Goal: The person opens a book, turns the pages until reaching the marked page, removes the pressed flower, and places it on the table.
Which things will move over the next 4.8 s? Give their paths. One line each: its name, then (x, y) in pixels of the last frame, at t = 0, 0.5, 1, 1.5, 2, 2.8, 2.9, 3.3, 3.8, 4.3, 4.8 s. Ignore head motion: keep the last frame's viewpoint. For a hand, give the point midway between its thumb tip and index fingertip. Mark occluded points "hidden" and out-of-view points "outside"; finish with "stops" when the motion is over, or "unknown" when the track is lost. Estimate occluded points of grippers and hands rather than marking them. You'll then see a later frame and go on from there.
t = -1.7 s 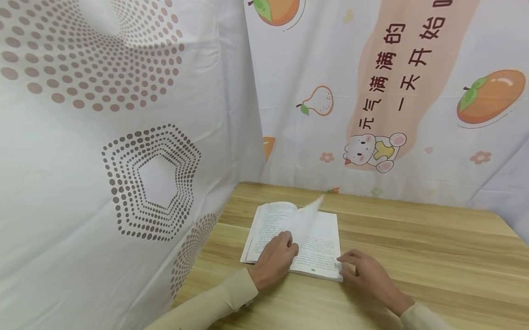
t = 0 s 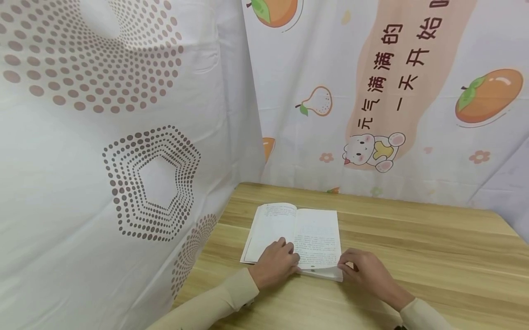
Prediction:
left hand: (297, 272) (296, 268) (292, 255) (289, 261) (296, 268) (298, 270) (298, 268) (297, 255) (293, 257) (296, 262) (299, 271)

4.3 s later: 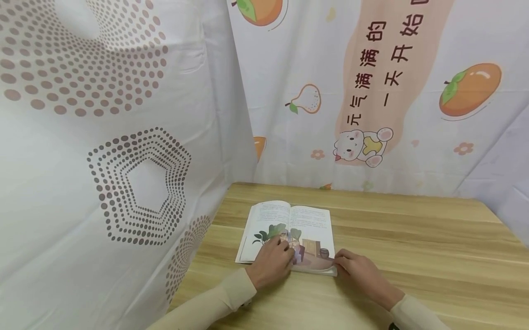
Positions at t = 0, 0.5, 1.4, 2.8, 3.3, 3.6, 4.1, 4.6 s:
left hand: (291, 259) (294, 268) (288, 248) (292, 269) (292, 268) (292, 269) (288, 251) (289, 256)

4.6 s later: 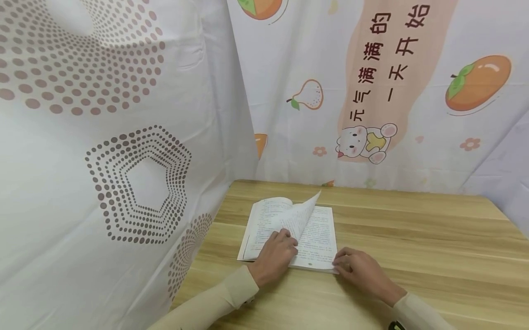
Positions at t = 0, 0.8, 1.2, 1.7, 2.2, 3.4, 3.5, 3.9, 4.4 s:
left hand: (291, 254) (294, 269) (295, 267) (293, 260) (291, 254) (296, 266) stops
right hand: (335, 270) (335, 269) (334, 265) (334, 257) (333, 271) (336, 268) (335, 266) (334, 260) (335, 256)

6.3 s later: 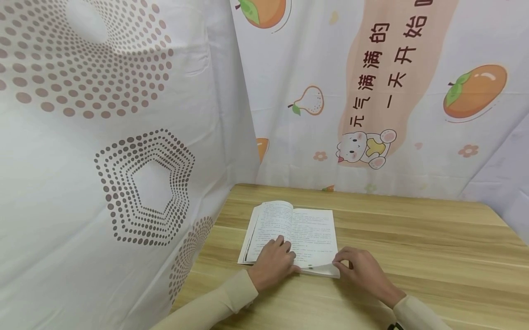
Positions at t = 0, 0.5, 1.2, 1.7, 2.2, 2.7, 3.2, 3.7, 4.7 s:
left hand: (293, 270) (293, 267) (292, 260) (292, 265) (295, 270) (294, 267) (292, 255) (287, 263) (294, 269)

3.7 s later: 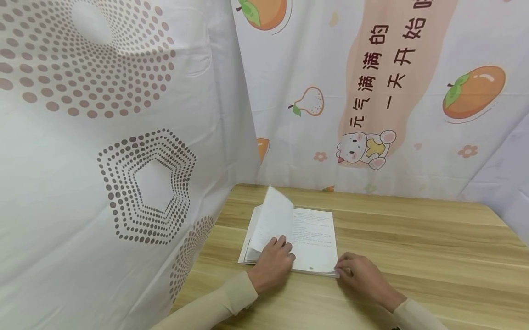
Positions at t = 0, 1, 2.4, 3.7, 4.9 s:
right hand: (337, 275) (336, 267) (336, 273) (340, 262) (336, 272)

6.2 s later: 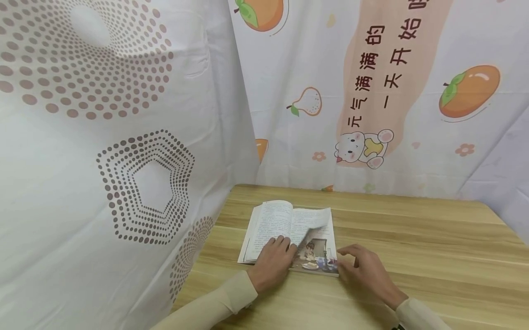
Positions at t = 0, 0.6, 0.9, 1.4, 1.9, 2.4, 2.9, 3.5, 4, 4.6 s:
left hand: (291, 254) (289, 259) (289, 261) (294, 267) (294, 266) (291, 251) (291, 261) (288, 264) (291, 269) (291, 267)
right hand: (338, 261) (334, 274) (335, 271) (335, 269) (335, 267) (340, 259) (336, 266) stops

